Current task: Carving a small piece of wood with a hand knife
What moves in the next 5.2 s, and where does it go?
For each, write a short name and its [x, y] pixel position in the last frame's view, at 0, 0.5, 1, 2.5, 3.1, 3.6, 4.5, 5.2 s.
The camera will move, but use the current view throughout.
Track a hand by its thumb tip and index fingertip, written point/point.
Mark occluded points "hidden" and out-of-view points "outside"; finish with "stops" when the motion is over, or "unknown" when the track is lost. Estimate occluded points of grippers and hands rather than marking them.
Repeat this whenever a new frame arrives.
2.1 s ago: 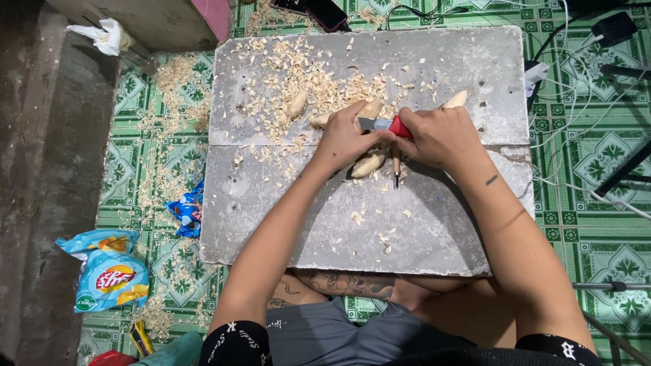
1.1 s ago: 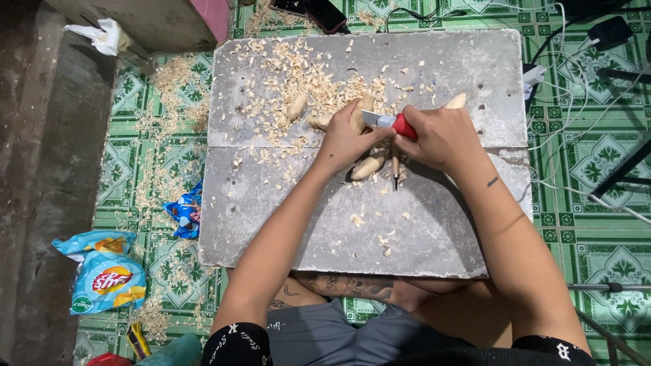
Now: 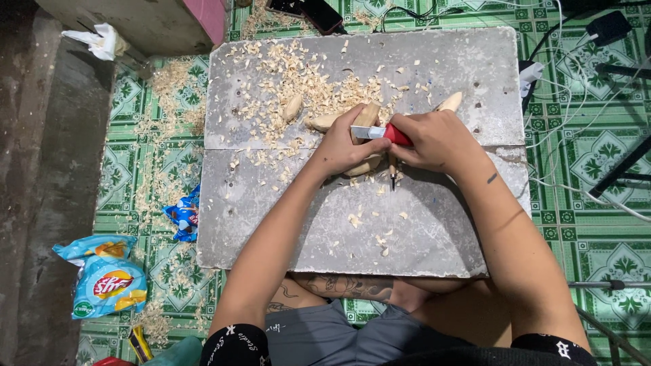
red-handled carving knife: [384, 133] [383, 136] [384, 130] [387, 130] [387, 129] [395, 111] [383, 134] [387, 125]
small tapered wood piece: [365, 119] [367, 119] [363, 115] [361, 116] [362, 116] [352, 111] [364, 120] [362, 113]
left hand: [390, 145]/[377, 126] [389, 149]/[376, 131] [389, 141]/[371, 129] [388, 142]/[372, 128] [389, 137]/[369, 129] [386, 118]/[358, 125] [393, 150]/[376, 132] [390, 132]/[367, 126]
right hand: [392, 148]/[402, 132] [387, 150]/[401, 136] [388, 146]/[404, 130] [391, 145]/[408, 132] [389, 143]/[407, 130] [395, 129]/[416, 119] [392, 150]/[398, 131] [390, 141]/[409, 127]

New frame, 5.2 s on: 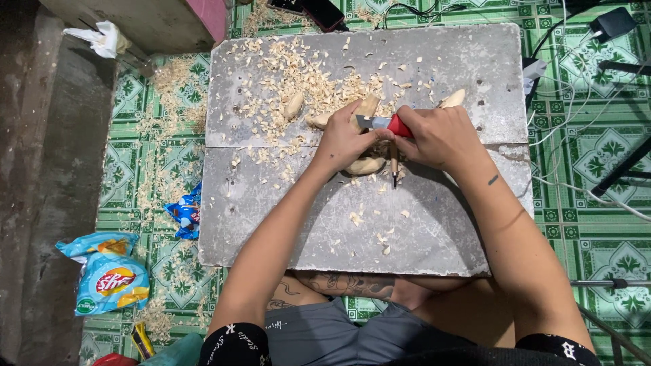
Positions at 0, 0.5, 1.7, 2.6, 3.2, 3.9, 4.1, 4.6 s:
red-handled carving knife: [390, 123] [395, 111] [404, 107] [399, 112] [412, 94] [386, 128] [387, 129] [394, 115]
left hand: [393, 130]/[369, 123] [394, 116]/[364, 122] [381, 114]/[366, 128] [363, 109]/[373, 122] [374, 109]/[376, 98] [396, 141]/[384, 125] [396, 141]/[383, 129] [391, 123]/[372, 125]
right hand: [392, 139]/[411, 125] [394, 127]/[415, 117] [398, 122]/[419, 114] [394, 127]/[411, 119] [404, 108]/[423, 104] [388, 143]/[404, 132] [389, 144]/[405, 135] [396, 133]/[414, 122]

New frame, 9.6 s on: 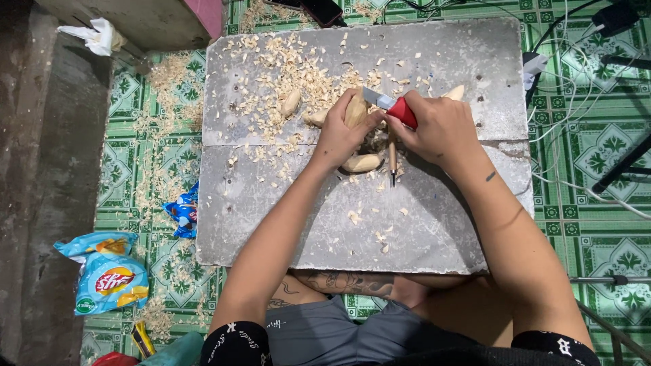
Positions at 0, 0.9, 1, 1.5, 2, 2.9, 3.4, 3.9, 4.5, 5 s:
red-handled carving knife: [394, 105] [389, 114] [389, 112] [395, 102] [387, 118] [387, 122] [388, 114] [391, 108] [393, 107] [386, 121]
left hand: [386, 111]/[369, 110] [388, 117]/[367, 124] [387, 117]/[365, 123] [385, 114]/[357, 127] [391, 121]/[375, 119] [385, 127]/[373, 122] [387, 117]/[366, 120] [386, 114]/[356, 121] [387, 116]/[362, 109] [391, 127]/[373, 123]
right hand: [393, 123]/[415, 115] [392, 130]/[412, 119] [391, 130]/[412, 119] [394, 119]/[417, 114] [389, 133]/[408, 126] [388, 137]/[409, 129] [389, 131]/[410, 123] [392, 127]/[413, 121] [391, 123]/[413, 119] [387, 136]/[406, 127]

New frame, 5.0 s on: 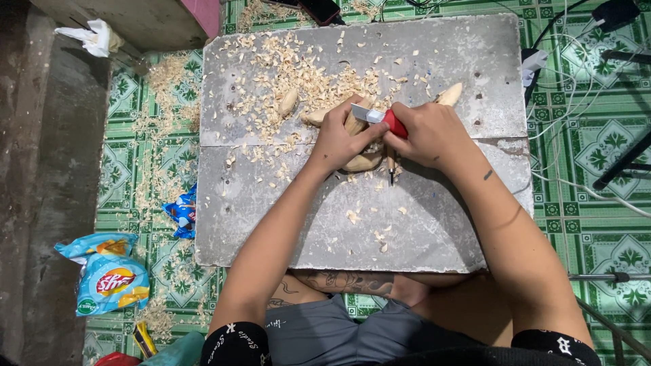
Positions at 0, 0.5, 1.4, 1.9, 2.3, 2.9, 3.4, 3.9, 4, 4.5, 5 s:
red-handled carving knife: [384, 119] [386, 113] [385, 121] [385, 114] [394, 105] [386, 123] [386, 116] [393, 104] [393, 104] [382, 121] [384, 119]
left hand: [388, 126]/[371, 121] [389, 119]/[361, 125] [387, 127]/[365, 124] [385, 119]/[357, 124] [384, 119]/[357, 121] [386, 130]/[367, 127] [386, 119]/[360, 126] [384, 111]/[355, 125] [385, 113]/[356, 125] [389, 132]/[370, 120] [387, 128]/[365, 125]
right hand: [385, 134]/[405, 125] [386, 131]/[408, 123] [385, 136]/[405, 127] [386, 130]/[409, 121] [392, 124]/[416, 115] [385, 140]/[404, 130] [387, 131]/[408, 121] [392, 123]/[414, 116] [393, 125]/[414, 116] [385, 137]/[399, 124] [391, 137]/[409, 124]

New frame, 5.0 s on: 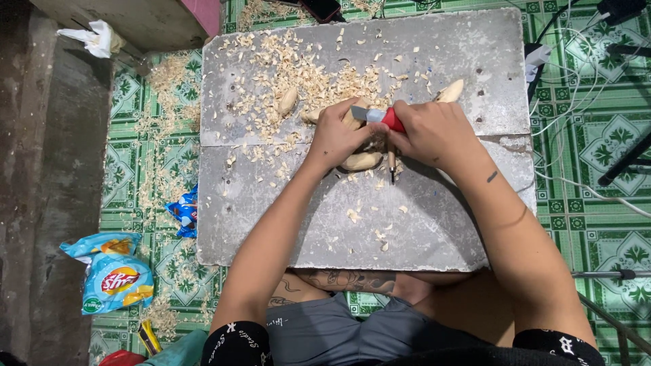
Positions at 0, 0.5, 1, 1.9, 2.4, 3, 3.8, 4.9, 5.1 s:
red-handled carving knife: [384, 117] [397, 99] [398, 98] [391, 105] [392, 104] [383, 118] stops
left hand: [387, 126]/[365, 123] [387, 115]/[361, 123] [375, 109]/[365, 115] [379, 122]/[371, 118] [374, 123]/[370, 117] [375, 127]/[372, 121] [387, 116]/[358, 121] [387, 129]/[360, 132] [388, 125]/[360, 129]
right hand: [391, 135]/[410, 122] [392, 120]/[415, 113] [388, 116]/[416, 108] [389, 125]/[410, 115] [389, 124]/[409, 113] [381, 133]/[398, 122] [389, 132]/[408, 119] stops

